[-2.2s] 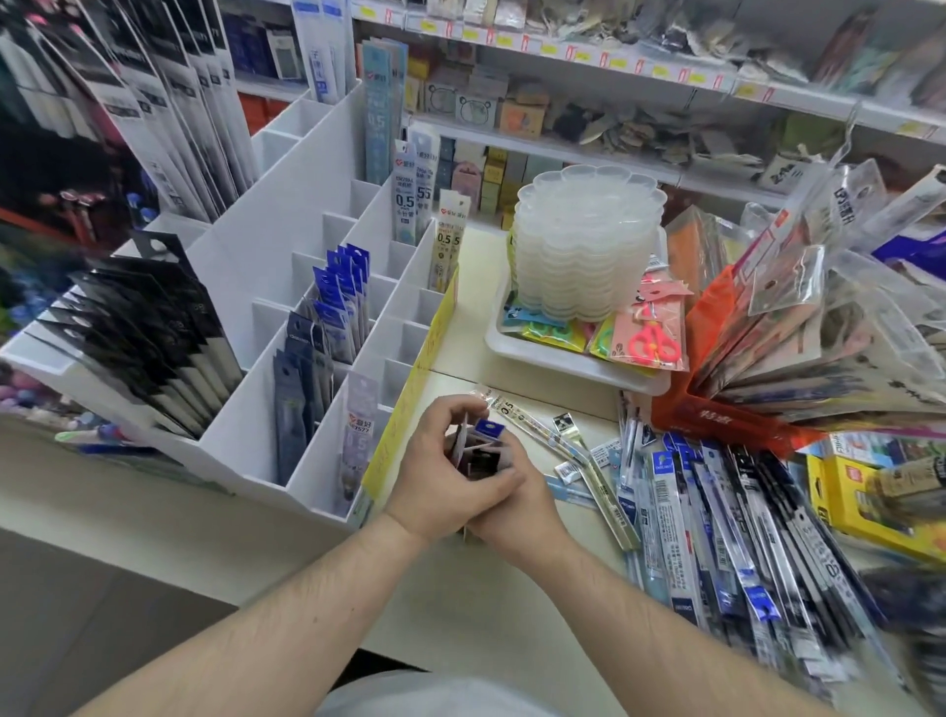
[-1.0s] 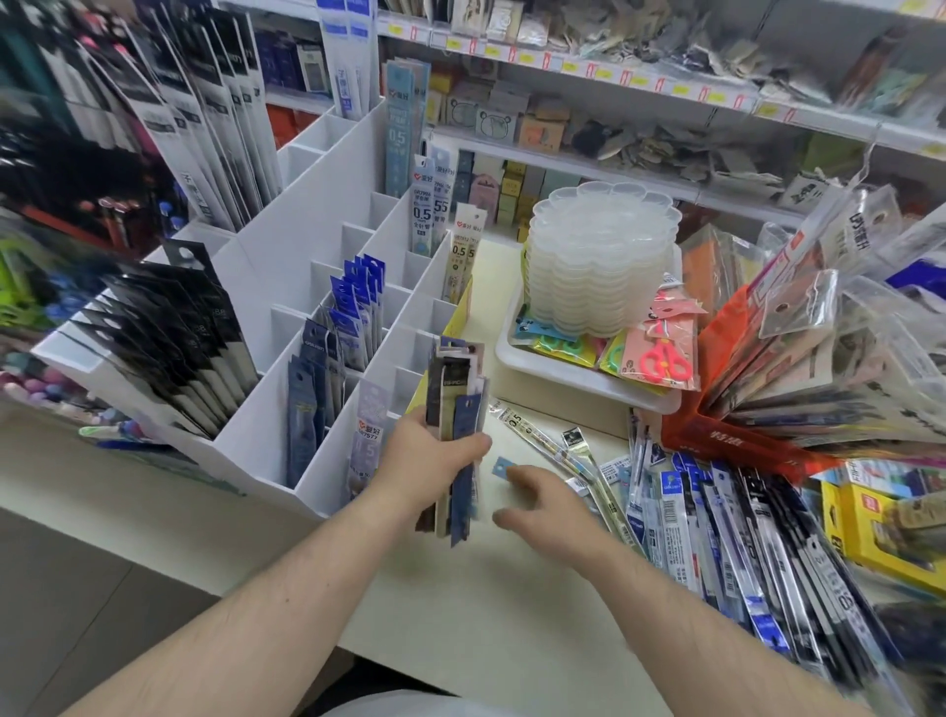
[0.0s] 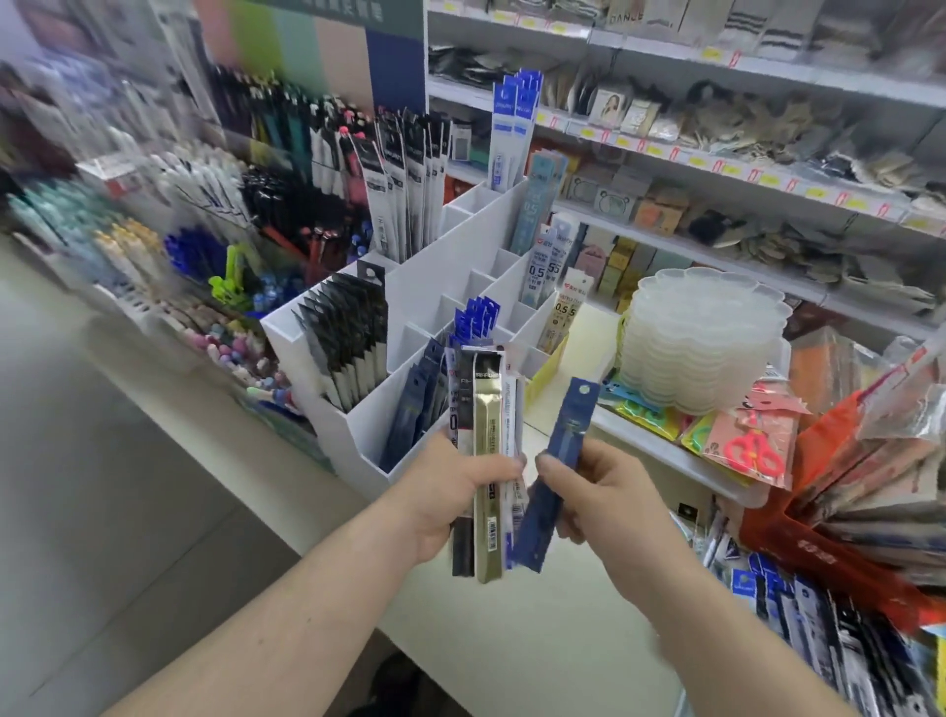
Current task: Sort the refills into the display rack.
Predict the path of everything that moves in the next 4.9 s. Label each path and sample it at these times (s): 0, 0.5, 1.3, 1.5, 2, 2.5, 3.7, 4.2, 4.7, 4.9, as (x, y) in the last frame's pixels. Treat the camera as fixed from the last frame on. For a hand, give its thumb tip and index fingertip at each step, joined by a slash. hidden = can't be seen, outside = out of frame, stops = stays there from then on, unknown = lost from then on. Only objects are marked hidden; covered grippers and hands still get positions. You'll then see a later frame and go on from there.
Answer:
bundle of refill packs: (482, 461) (374, 500) (434, 447) (484, 452) (521, 464) (502, 438) (162, 287) (258, 289) (470, 383) (491, 394)
dark blue refill pack: (556, 473) (475, 379) hidden hidden hidden hidden hidden hidden hidden hidden
gold and black refill pack: (486, 461) (382, 507) (436, 454) (484, 457) (555, 467) (587, 438) (337, 197) (332, 236) stops
black and grey refill pack: hidden hidden hidden hidden (525, 470) (516, 444) (188, 291) (280, 287) (494, 389) (559, 401)
white refill pack with black ends: hidden hidden hidden hidden hidden (486, 443) (150, 306) (238, 298) (456, 383) (482, 393)
left hand: (525, 472)/(516, 440) (408, 504)/(399, 471) (472, 468)/(467, 430) (508, 461)/(522, 436) (552, 472)/(564, 447) (538, 448)/(526, 416) (235, 283)/(198, 259) (326, 287)/(295, 259) (501, 410)/(522, 354) (519, 416)/(529, 371)
right hand: (542, 458)/(537, 470) (472, 382)/(466, 388) (487, 397)/(484, 419) (468, 431)/(494, 447) (561, 432)/(562, 445) (594, 394)/(586, 396) (348, 178)/(353, 199) (352, 212)/(358, 223) (443, 352)/(503, 342) (528, 346)/(528, 339)

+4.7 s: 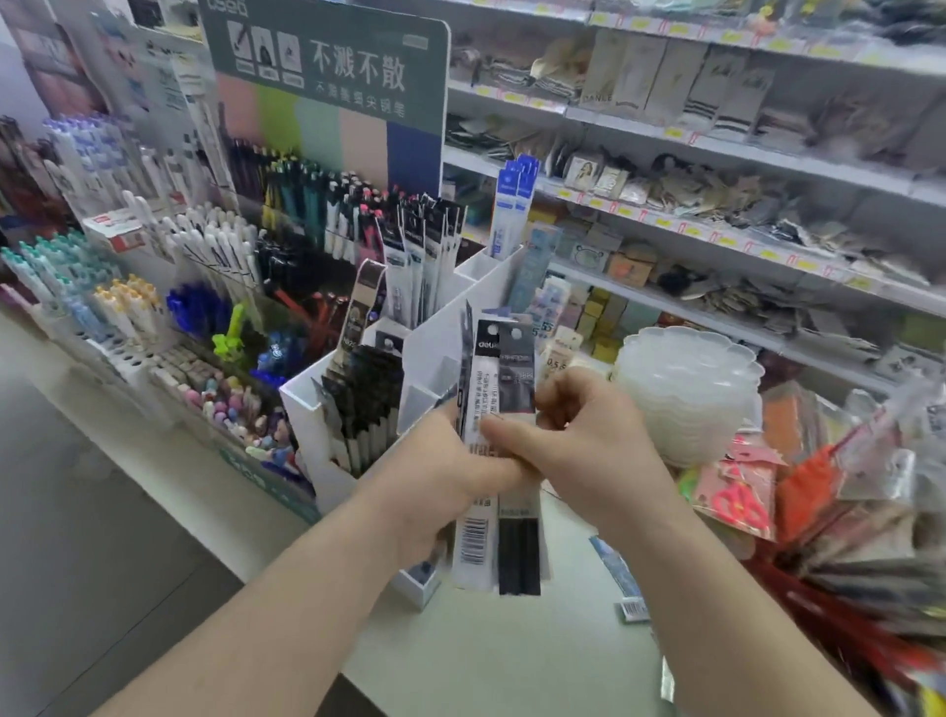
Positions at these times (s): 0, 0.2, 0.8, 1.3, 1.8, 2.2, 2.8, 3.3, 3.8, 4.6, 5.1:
bundle of refill packs: (492, 451) (511, 460) (527, 481) (519, 477) (520, 470) (506, 466) (527, 471) (512, 475) (505, 472) (501, 469) (479, 459)
black and grey refill pack: (517, 458) (579, 470) (598, 448) (623, 472) (668, 463) (661, 466) (628, 479) (617, 504) (630, 501) (618, 506) (625, 512)
white refill pack with black ends: (479, 451) (502, 460) (550, 485) (576, 487) (637, 497) (638, 502) (593, 504) (613, 519) (603, 496) (564, 475) (535, 467)
cream 0.5 refill pack: hidden hidden hidden hidden (554, 479) (583, 498) (567, 474) (554, 455) (550, 455) (546, 442) (519, 435)
clear refill pack with blue top: hidden hidden hidden (538, 496) (528, 488) (527, 482) (550, 492) (529, 497) (521, 488) (518, 482) (494, 476)
left hand: (525, 479)/(539, 422) (541, 485)/(544, 437) (560, 505)/(563, 449) (557, 499)/(555, 452) (555, 498)/(544, 443) (551, 482)/(537, 448) (568, 501)/(554, 443) (562, 511)/(554, 450) (549, 503)/(549, 443) (551, 504)/(543, 449) (526, 494)/(511, 440)
right hand: (472, 425)/(526, 414) (548, 417)/(547, 409) (526, 453)/(545, 429) (572, 440)/(557, 432) (602, 440)/(609, 451) (600, 444)/(589, 441) (569, 437)/(557, 448) (591, 432)/(558, 454) (601, 451)/(567, 451) (600, 423)/(562, 465) (596, 464)/(553, 467)

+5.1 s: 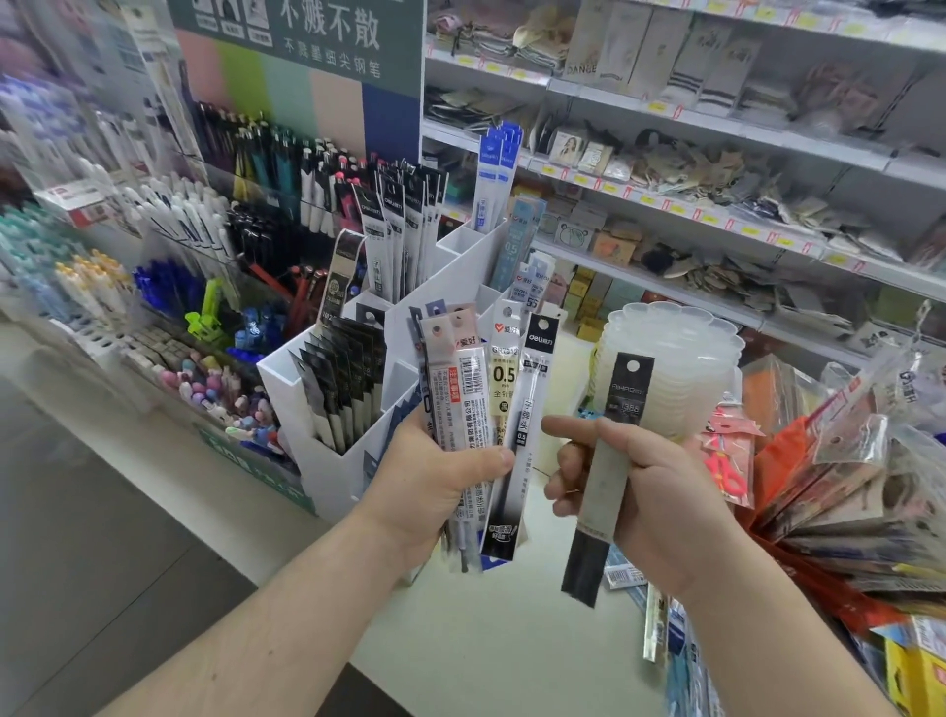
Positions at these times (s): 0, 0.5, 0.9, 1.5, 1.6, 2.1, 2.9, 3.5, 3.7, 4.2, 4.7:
bundle of refill packs: (463, 432) (363, 410) (234, 398) (185, 412) (181, 415) (174, 418) (196, 396) (178, 408) (175, 419) (165, 410) (194, 405)
black and grey refill pack: (608, 479) (560, 466) (550, 380) (460, 407) (448, 401) (369, 397) (487, 386) (443, 409) (403, 391) (338, 388) (318, 383)
white refill pack with black ends: (519, 438) (434, 400) (318, 383) (259, 390) (254, 391) (250, 392) (271, 373) (257, 386) (253, 392) (247, 381) (278, 378)
cream 0.5 refill pack: (503, 407) (407, 369) (279, 361) (215, 376) (211, 378) (209, 383) (233, 362) (218, 375) (213, 382) (206, 372) (234, 359)
clear refill pack with blue top: (477, 448) (384, 419) (261, 417) (210, 425) (206, 428) (201, 429) (222, 408) (206, 423) (204, 430) (196, 422) (221, 417)
left hand: (510, 464)/(494, 412) (426, 437)/(407, 374) (317, 427)/(297, 364) (267, 427)/(223, 372) (257, 427)/(221, 371) (244, 435)/(220, 376) (264, 415)/(238, 362) (251, 427)/(224, 372) (252, 433)/(220, 375) (238, 428)/(213, 368) (268, 424)/(246, 358)
right hand: (579, 432)/(537, 437) (541, 408)/(520, 397) (498, 380)/(494, 439) (404, 419)/(415, 432) (393, 412)/(398, 432) (342, 398)/(366, 404) (482, 374)/(455, 368) (398, 426)/(400, 419) (370, 405)/(379, 417) (312, 420)/(351, 440) (357, 378)/(344, 397)

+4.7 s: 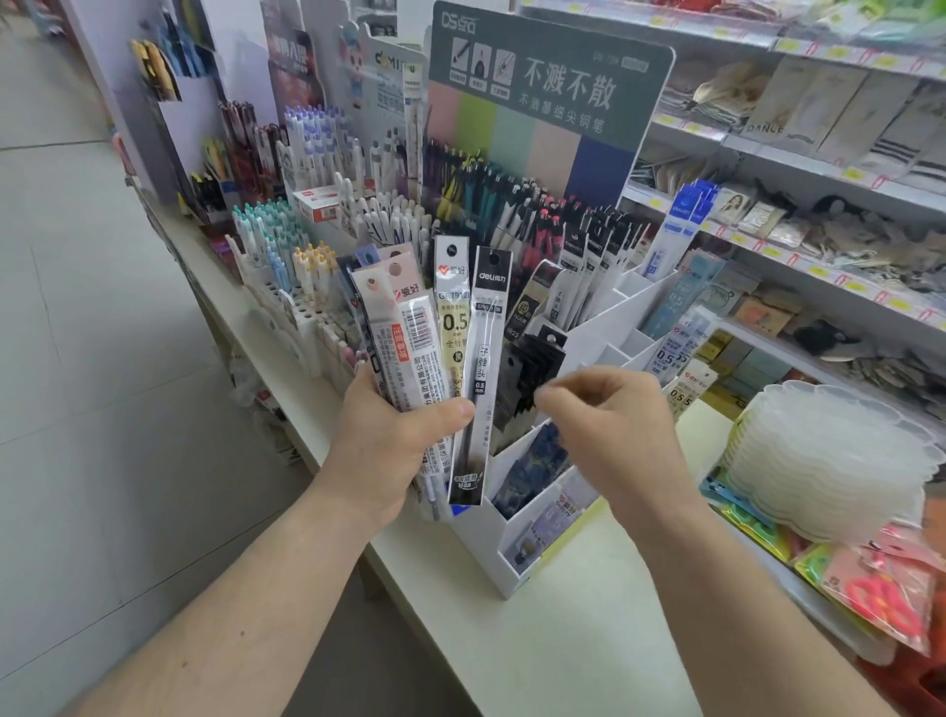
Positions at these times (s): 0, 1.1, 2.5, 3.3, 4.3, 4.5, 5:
bundle of refill packs: (415, 381) (447, 315) (554, 369) (627, 396) (653, 459) (654, 472) (653, 480)
white refill pack with black ends: (480, 375) (611, 256) hidden hidden hidden hidden hidden
cream 0.5 refill pack: (452, 352) (490, 303) (608, 364) (721, 394) hidden hidden hidden
clear refill pack with blue top: (432, 396) (467, 335) (578, 389) (642, 418) (663, 481) (685, 503) (701, 509)
left hand: (469, 412)/(456, 353) (499, 347)/(483, 296) (611, 399)/(610, 337) (667, 424)/(656, 395) (686, 494)/(687, 444) (691, 504)/(692, 458) (696, 508)/(686, 466)
right hand: (543, 392)/(531, 405) (598, 264)/(605, 295) (592, 348)/(601, 377) (719, 395)/(704, 406) (650, 437)/(666, 434) (677, 455)/(674, 440) (704, 461)/(714, 455)

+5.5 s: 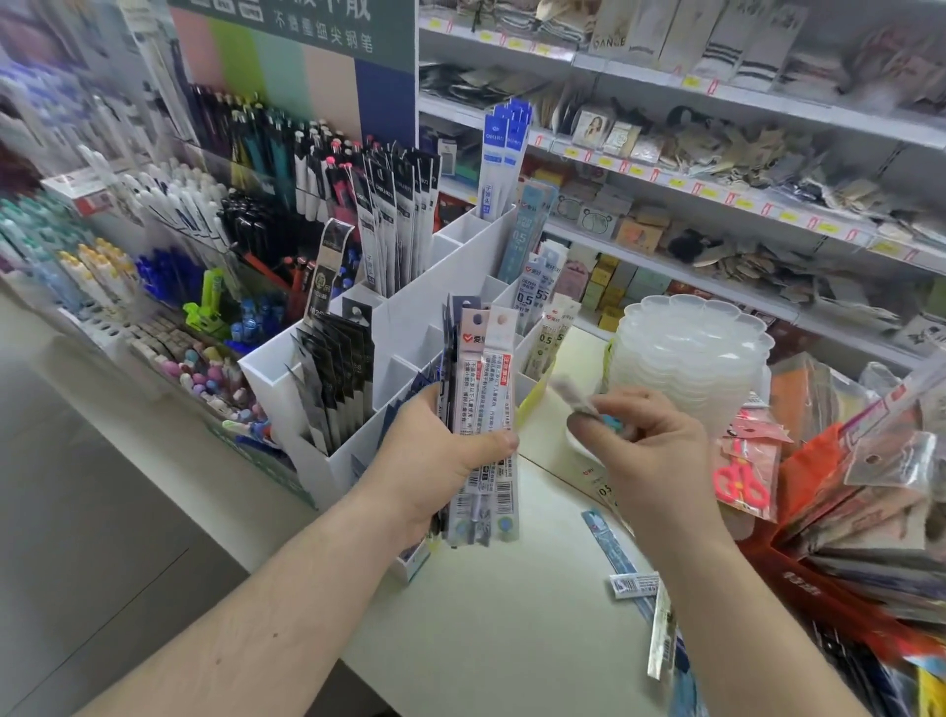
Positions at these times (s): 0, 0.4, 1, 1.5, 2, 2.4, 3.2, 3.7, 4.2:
bundle of refill packs: (477, 421) (416, 409) (386, 407) (389, 405) (393, 401) (400, 403) (500, 445) (522, 453) (538, 457)
clear refill pack with blue top: (584, 405) (527, 418) (503, 391) (480, 369) (455, 392) (453, 388) hidden hidden hidden
white 0.5 refill pack: (501, 424) (441, 408) (411, 409) (414, 405) (418, 401) (425, 401) (548, 458) (602, 474) (614, 478)
left hand: (514, 442)/(496, 402) (455, 429)/(437, 381) (424, 430)/(400, 379) (427, 423)/(401, 372) (431, 419)/(405, 370) (437, 423)/(410, 372) (524, 466)/(536, 423) (581, 468)/(545, 418) (580, 488)/(573, 427)
right hand: (568, 414)/(575, 401) (552, 457)/(525, 449) (480, 410)/(483, 413) (470, 383)/(475, 390) (446, 415)/(444, 424) (446, 406)/(443, 412) (523, 433)/(512, 423) (580, 441)/(567, 440) (587, 430)/(570, 423)

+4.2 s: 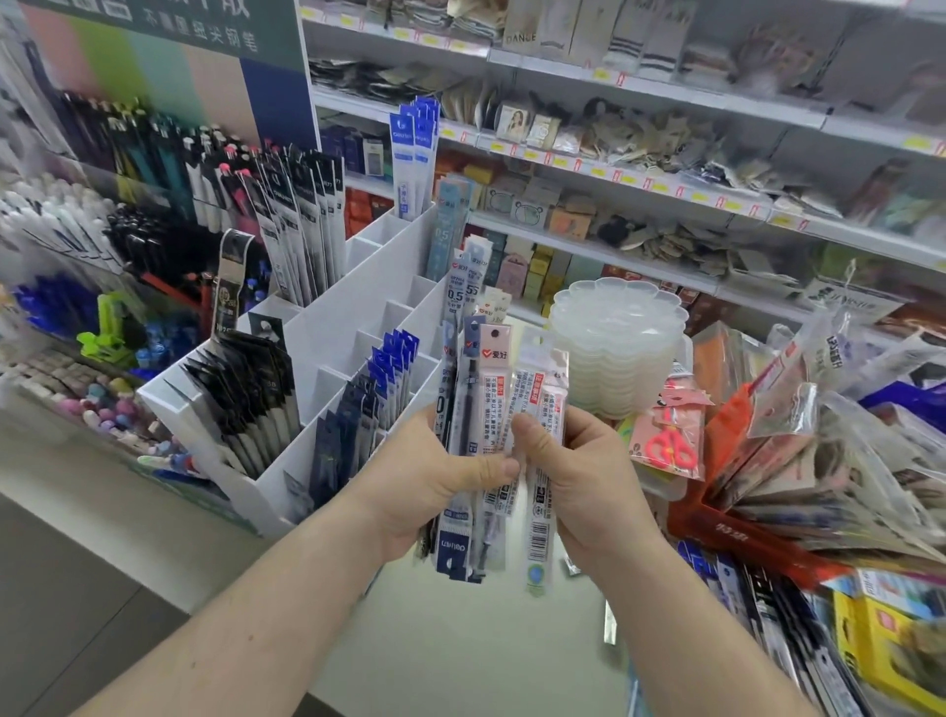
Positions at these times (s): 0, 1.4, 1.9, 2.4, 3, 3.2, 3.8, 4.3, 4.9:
bundle of refill packs: (473, 451) (480, 447) (477, 456) (460, 473) (458, 477) (463, 450) (455, 425) (395, 351) (365, 293)
white 0.5 refill pack: (545, 461) (536, 461) (548, 430) (559, 473) (540, 480) (532, 453) (585, 397) (557, 357) (492, 270)
left hand: (514, 475)/(507, 417) (529, 476)/(512, 416) (546, 471)/(521, 414) (501, 475)/(498, 443) (526, 511)/(525, 448) (510, 482)/(510, 430) (489, 447)/(485, 404) (426, 371)/(418, 350) (394, 314)/(382, 289)
right hand: (515, 419)/(501, 414) (568, 348)/(508, 373) (497, 394)/(488, 376) (553, 398)/(533, 420) (533, 400)/(487, 416) (514, 408)/(504, 422) (569, 420)/(569, 427) (539, 384)/(543, 368) (478, 282)/(474, 292)

